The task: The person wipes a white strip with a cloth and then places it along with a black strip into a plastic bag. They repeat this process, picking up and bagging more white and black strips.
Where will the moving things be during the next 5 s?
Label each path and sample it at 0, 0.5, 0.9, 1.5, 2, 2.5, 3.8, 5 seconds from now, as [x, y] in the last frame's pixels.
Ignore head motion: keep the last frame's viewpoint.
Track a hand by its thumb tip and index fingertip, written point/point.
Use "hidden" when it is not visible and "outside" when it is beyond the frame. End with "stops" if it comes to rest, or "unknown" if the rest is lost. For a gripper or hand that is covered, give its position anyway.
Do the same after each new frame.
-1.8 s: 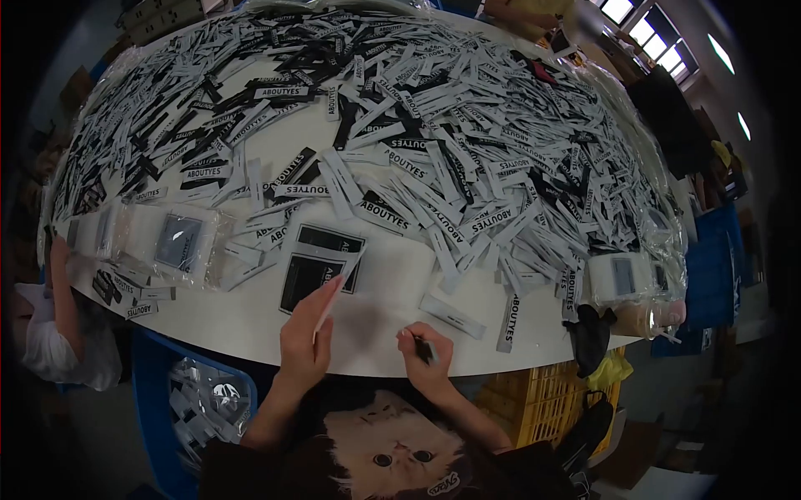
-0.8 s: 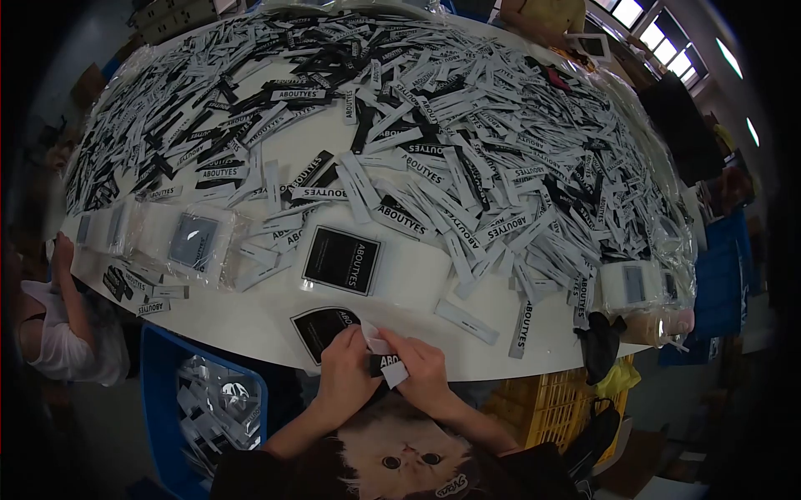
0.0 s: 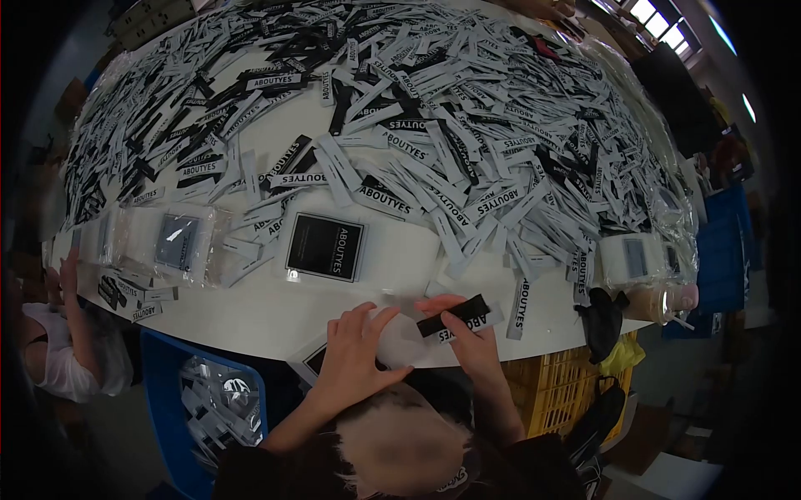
clear plastic bag with black label: [376, 347] [387, 347] [382, 354] [376, 356] [246, 402] hidden hidden hidden
clear plastic bag with black label: [358, 251] [358, 251] [358, 251] [358, 251] [358, 251] [358, 251] [370, 301] [337, 328]
pair of black and white strips: [458, 319] [434, 328] [399, 344] [380, 361] hidden hidden hidden hidden
pair of black and white strips: hidden hidden hidden hidden hidden [384, 205] [449, 326] [414, 352]
left hand: [406, 367]/[394, 304] [408, 359]/[379, 294] [366, 329]/[367, 328] [375, 346]/[373, 340] [242, 385]/[242, 391] [253, 369]/[249, 358] [393, 351]/[399, 323] [378, 387]/[375, 359]
right hand: [452, 314]/[443, 301] [434, 319]/[415, 301] [440, 319]/[436, 303] [399, 356]/[393, 348] [456, 303]/[463, 291] [390, 211]/[383, 196] [421, 324]/[422, 333] [382, 358]/[375, 335]

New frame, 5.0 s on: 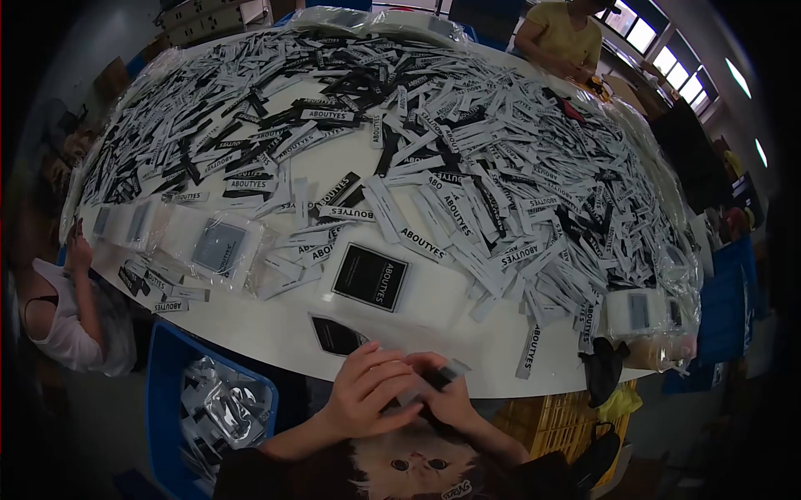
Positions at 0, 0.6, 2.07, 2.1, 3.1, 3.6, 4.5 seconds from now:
clear plastic bag with black label: [370, 350] [394, 363] [403, 375] [403, 375] [243, 417] hidden hidden
clear plastic bag with black label: [398, 285] [398, 285] [398, 285] [398, 285] [398, 285] [398, 285] [398, 314]
pair of black and white strips: [438, 377] [504, 358] [432, 381] [429, 379] hidden hidden hidden
pair of black and white strips: hidden hidden hidden hidden [480, 196] [530, 279] [474, 369]
left hand: [405, 404]/[411, 377] [418, 389]/[412, 327] [434, 407]/[433, 339] [433, 405]/[431, 337] [254, 409]/[248, 411] [414, 330]/[419, 304] [391, 348]/[397, 323]
right hand: [408, 381]/[405, 360] [506, 349]/[489, 336] [429, 370]/[423, 377] [428, 368]/[422, 375] [478, 209]/[491, 188] [503, 272]/[510, 276] [449, 351]/[443, 360]

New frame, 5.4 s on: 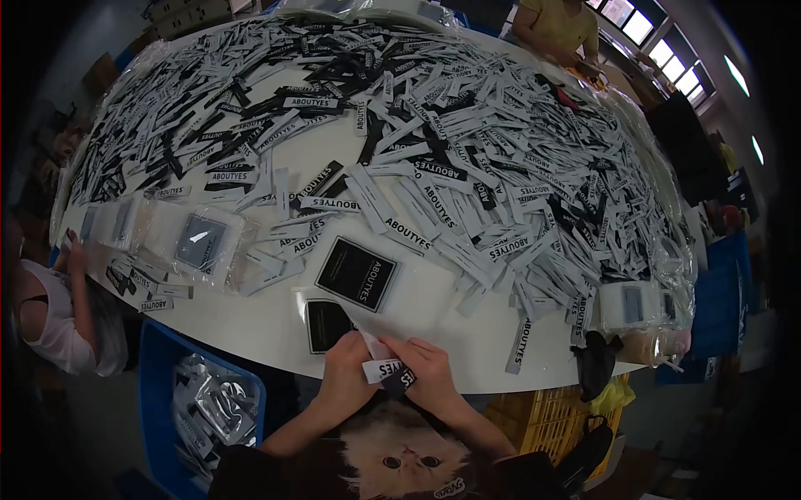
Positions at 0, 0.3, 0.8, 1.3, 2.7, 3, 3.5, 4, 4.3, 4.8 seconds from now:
clear plastic bag with black label: [357, 332] [364, 323] [399, 354] [402, 358] [375, 363] [276, 398] hidden hidden hidden hidden
clear plastic bag with black label: [386, 285] [386, 285] [386, 285] [386, 285] [386, 285] [386, 285] [386, 285] [373, 272] [396, 273] [402, 277]
pair of black and white strips: [390, 374] [422, 361] [476, 348] [446, 357] [380, 363] hidden hidden hidden hidden hidden
pair of black and white strips: hidden hidden hidden hidden hidden hidden [431, 161] [505, 235] [486, 353] [460, 367]
left hand: [389, 362]/[382, 351] [366, 346]/[353, 328] [420, 378]/[417, 314] [424, 381]/[417, 312] [361, 347]/[370, 351] [275, 379]/[270, 382] [367, 334]/[369, 303] [398, 321]/[400, 280] [396, 316]/[391, 275] [380, 317]/[379, 276]
right hand: [390, 364]/[383, 335] [409, 348]/[404, 327] [467, 337]/[463, 327] [436, 345]/[424, 328] [400, 354]/[396, 345] [459, 257]/[460, 244] [435, 182]/[434, 162] [479, 245]/[479, 241] [485, 336]/[482, 335] [441, 348]/[441, 356]

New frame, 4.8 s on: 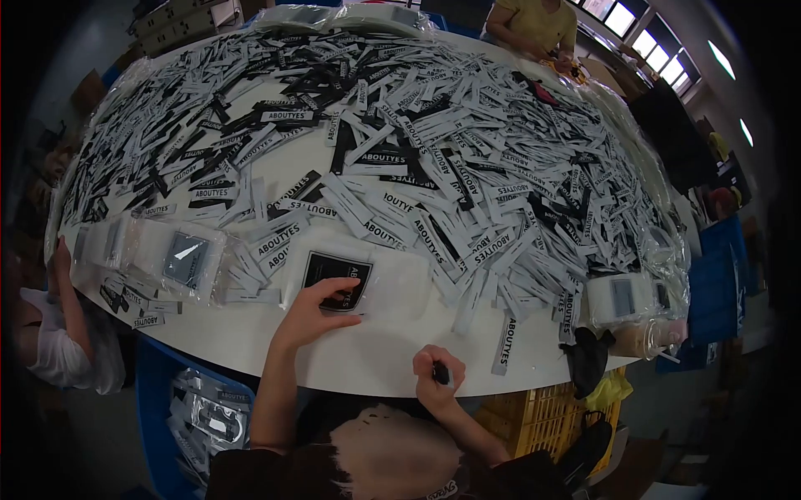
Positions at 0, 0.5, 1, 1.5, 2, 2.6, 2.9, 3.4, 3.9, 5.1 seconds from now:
clear plastic bag with black label: [363, 285] [369, 345] [364, 356] [352, 343] [344, 350] [373, 373] [373, 367] [347, 368] [356, 370] [358, 372]
pair of black and white strips: [441, 371] [428, 346] [390, 380] [387, 365] [383, 379] [450, 359] [471, 350] [459, 350] [425, 368] [438, 358]
left hand: [358, 325]/[356, 285] [371, 381]/[381, 362] [378, 377]/[375, 357] [367, 368]/[364, 354] [371, 377]/[368, 366] [403, 398]/[412, 352] [400, 392]/[399, 341] [388, 368]/[381, 325] [403, 394]/[402, 349] [400, 396]/[388, 363]
right hand: [419, 353]/[421, 361] [414, 340]/[419, 355] [378, 388]/[375, 368] [378, 370]/[381, 343] [383, 373]/[379, 345] [421, 356]/[424, 351] [459, 340]/[458, 318] [471, 337]/[458, 323] [397, 368]/[408, 379] [461, 355]/[450, 332]

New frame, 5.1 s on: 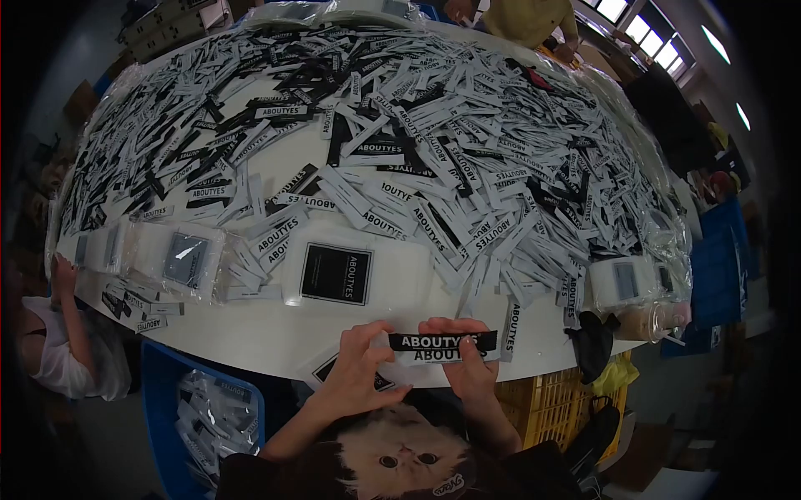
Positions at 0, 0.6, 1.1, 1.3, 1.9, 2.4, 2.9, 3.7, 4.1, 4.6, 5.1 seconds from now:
clear plastic bag with black label: [363, 364] [360, 365] [375, 382] [368, 383] [381, 388] [376, 366] [371, 358] hidden hidden hidden hidden
pair of black and white strips: [443, 346] [427, 351] [410, 357] [401, 353] [389, 390] [382, 368] [372, 354] hidden hidden hidden hidden
pair of black and white strips: hidden hidden hidden hidden hidden hidden hidden [432, 214] [435, 221] [487, 317] [474, 359]
left hand: [406, 386]/[393, 353] [405, 384]/[396, 352] [377, 355]/[371, 329] [365, 347]/[365, 343] [386, 385]/[386, 369] [377, 353]/[379, 347] [354, 333]/[359, 339] [325, 341]/[323, 329] [372, 317]/[364, 281] [359, 293]/[354, 274] [353, 295]/[351, 283]
right hand: [466, 342]/[453, 319] [433, 345]/[411, 325] [417, 349]/[401, 324] [435, 343]/[426, 315] [403, 393]/[397, 381] [393, 357]/[386, 353] [389, 336]/[384, 334] [436, 231]/[444, 215] [425, 230]/[437, 225] [456, 308]/[463, 313] [447, 336]/[449, 340]

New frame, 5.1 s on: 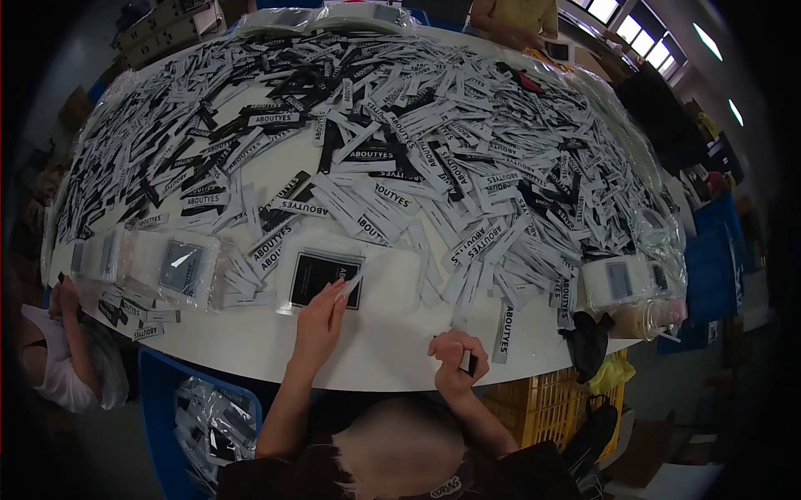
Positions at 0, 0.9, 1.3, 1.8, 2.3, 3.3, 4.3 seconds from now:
clear plastic bag with black label: [355, 279] [372, 327] [350, 324] [359, 334] [383, 361] [376, 382] [378, 369]
pair of black and white strips: [468, 361] [426, 339] [397, 358] [408, 365] [447, 353] [423, 355] [388, 365]
left hand: [347, 300]/[345, 289] [375, 365]/[387, 340] [367, 359]/[366, 348] [368, 364]/[363, 346] [407, 397]/[421, 355] [370, 361]/[368, 346] [371, 342]/[373, 340]
right hand: [441, 339]/[443, 342] [411, 330]/[417, 348] [373, 367]/[375, 354] [402, 358]/[393, 327] [415, 356]/[413, 346] [419, 347]/[419, 332] [397, 352]/[388, 346]

